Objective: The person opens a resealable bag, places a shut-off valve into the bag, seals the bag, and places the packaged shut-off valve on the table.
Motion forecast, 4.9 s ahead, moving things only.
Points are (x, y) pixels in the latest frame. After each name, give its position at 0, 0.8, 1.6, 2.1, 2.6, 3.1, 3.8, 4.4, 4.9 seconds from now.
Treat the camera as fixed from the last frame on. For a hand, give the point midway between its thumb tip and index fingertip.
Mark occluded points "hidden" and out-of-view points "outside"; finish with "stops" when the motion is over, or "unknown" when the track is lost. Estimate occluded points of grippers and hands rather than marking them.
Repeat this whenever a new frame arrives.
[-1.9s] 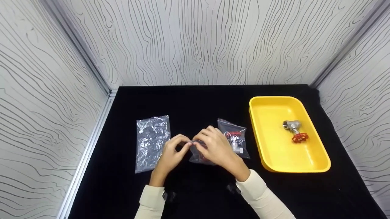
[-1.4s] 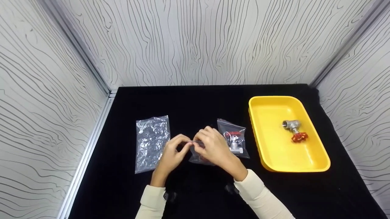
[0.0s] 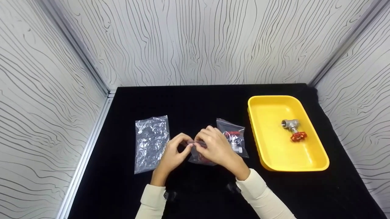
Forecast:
left hand: (197, 148) (199, 148) (204, 149) stops
right hand: (201, 147) (205, 148) (210, 149) (212, 149) (212, 150) (214, 149) (215, 149) (221, 149) (222, 148)

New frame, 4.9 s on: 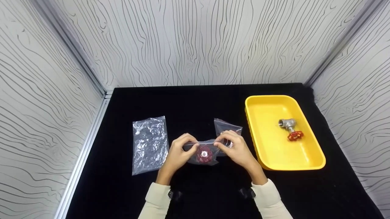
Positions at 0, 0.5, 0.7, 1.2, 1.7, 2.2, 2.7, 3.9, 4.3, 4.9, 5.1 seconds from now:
clear zip bag containing a red-handled valve: (204, 153) (204, 152) (204, 152) (204, 152) (204, 150) (204, 150) (203, 149) (199, 138) (199, 136) stops
left hand: (203, 149) (203, 149) (203, 149) (203, 148) (203, 144) (206, 159) (205, 157) (200, 147) (199, 143) stops
right hand: (219, 149) (223, 148) (223, 148) (220, 150) (213, 158) (212, 159) (212, 157) (209, 148) (208, 145) stops

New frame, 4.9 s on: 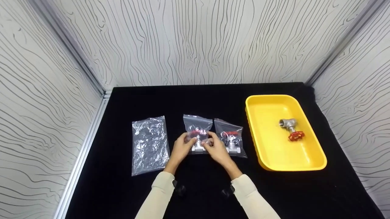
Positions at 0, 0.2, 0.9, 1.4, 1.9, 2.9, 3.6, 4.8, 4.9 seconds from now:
empty clear zip bag: (150, 145) (150, 145) (150, 145) (150, 145) (150, 145) (150, 145) (150, 145) (156, 152) (156, 153)
left hand: (199, 141) (199, 142) (200, 143) (196, 144) (191, 145) (172, 146) (155, 149) (142, 154) (142, 154)
right hand: (209, 143) (208, 143) (209, 145) (210, 146) (211, 146) (194, 150) (181, 152) stops

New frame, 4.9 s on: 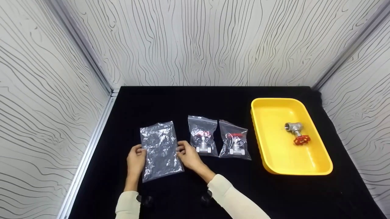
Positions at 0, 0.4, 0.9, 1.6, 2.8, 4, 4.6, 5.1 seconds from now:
empty clear zip bag: (161, 151) (163, 152) (167, 150) (184, 146) (210, 144) (214, 147) (217, 150) (220, 150)
left hand: (147, 152) (150, 154) (156, 151) (174, 146) (199, 143) (205, 145) (208, 145) (207, 140)
right hand: (182, 154) (183, 152) (186, 151) (204, 145) (231, 146) (240, 131) (236, 139) (240, 143)

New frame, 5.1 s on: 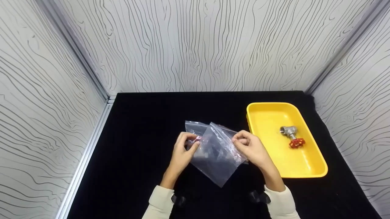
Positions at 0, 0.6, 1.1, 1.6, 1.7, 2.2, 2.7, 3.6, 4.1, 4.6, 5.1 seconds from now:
empty clear zip bag: (218, 154) (216, 160) (213, 165) (208, 168) (208, 168) (212, 167) (212, 166) (217, 166) (215, 166) (206, 171) (208, 176)
left hand: (204, 145) (223, 155) (221, 157) (218, 158) (219, 158) (218, 160) (211, 159) (214, 156) (223, 162) (223, 163) (220, 169)
right hand: (237, 147) (227, 156) (219, 164) (216, 167) (217, 166) (225, 165) (230, 163) (244, 159) (239, 164) (228, 168) (237, 167)

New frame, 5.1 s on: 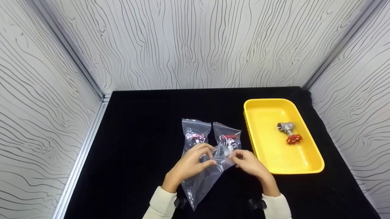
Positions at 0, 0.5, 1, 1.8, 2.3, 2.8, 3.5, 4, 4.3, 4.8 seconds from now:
empty clear zip bag: (205, 174) (204, 174) (202, 174) (193, 168) (191, 164) (190, 164) (189, 165) stops
left hand: (218, 167) (218, 166) (215, 166) (207, 162) stops
right hand: (235, 164) (240, 158) (253, 143) (276, 125) (287, 122) (292, 124) (292, 128) (288, 132) stops

